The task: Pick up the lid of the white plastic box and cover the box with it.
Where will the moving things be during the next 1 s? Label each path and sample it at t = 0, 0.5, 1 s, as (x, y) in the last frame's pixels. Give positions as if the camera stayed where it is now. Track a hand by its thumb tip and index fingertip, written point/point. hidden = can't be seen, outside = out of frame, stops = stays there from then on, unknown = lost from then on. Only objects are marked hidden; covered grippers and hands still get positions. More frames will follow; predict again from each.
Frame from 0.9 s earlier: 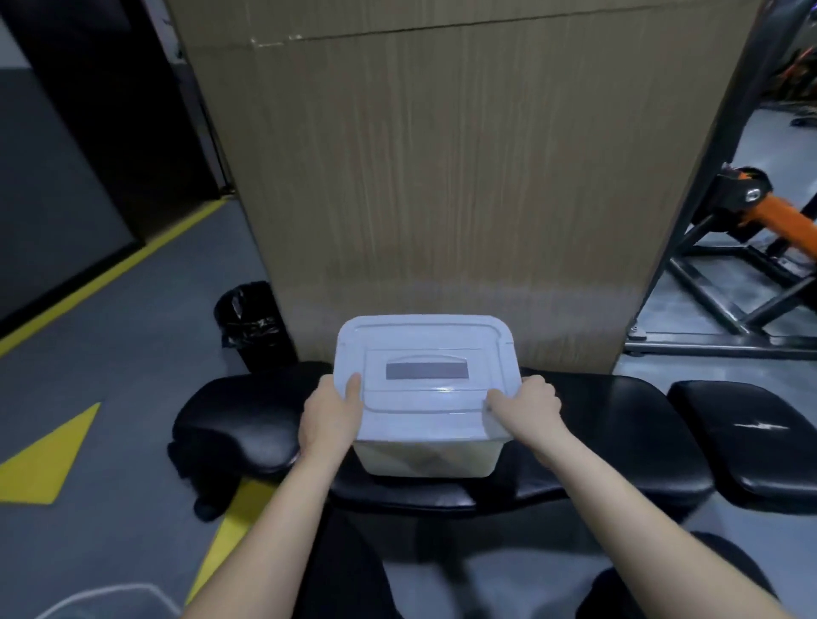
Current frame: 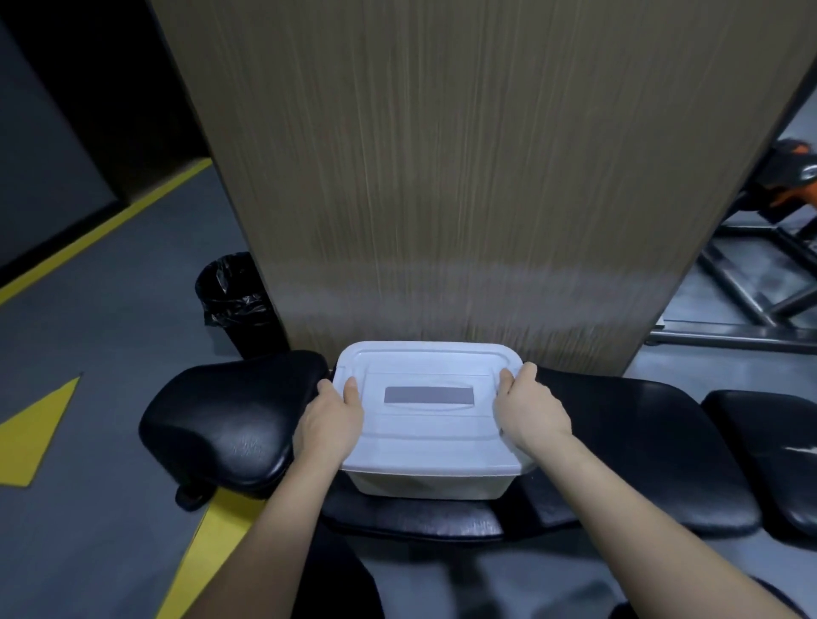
white plastic lid with gray handle: (429, 402) (469, 375) (471, 380)
white plastic box: (430, 480) (466, 445) hidden
left hand: (347, 378)/(331, 397) (391, 347)/(375, 364) (418, 320)/(411, 321)
right hand: (511, 370)/(521, 387) (547, 347)/(556, 361) (499, 330)/(514, 319)

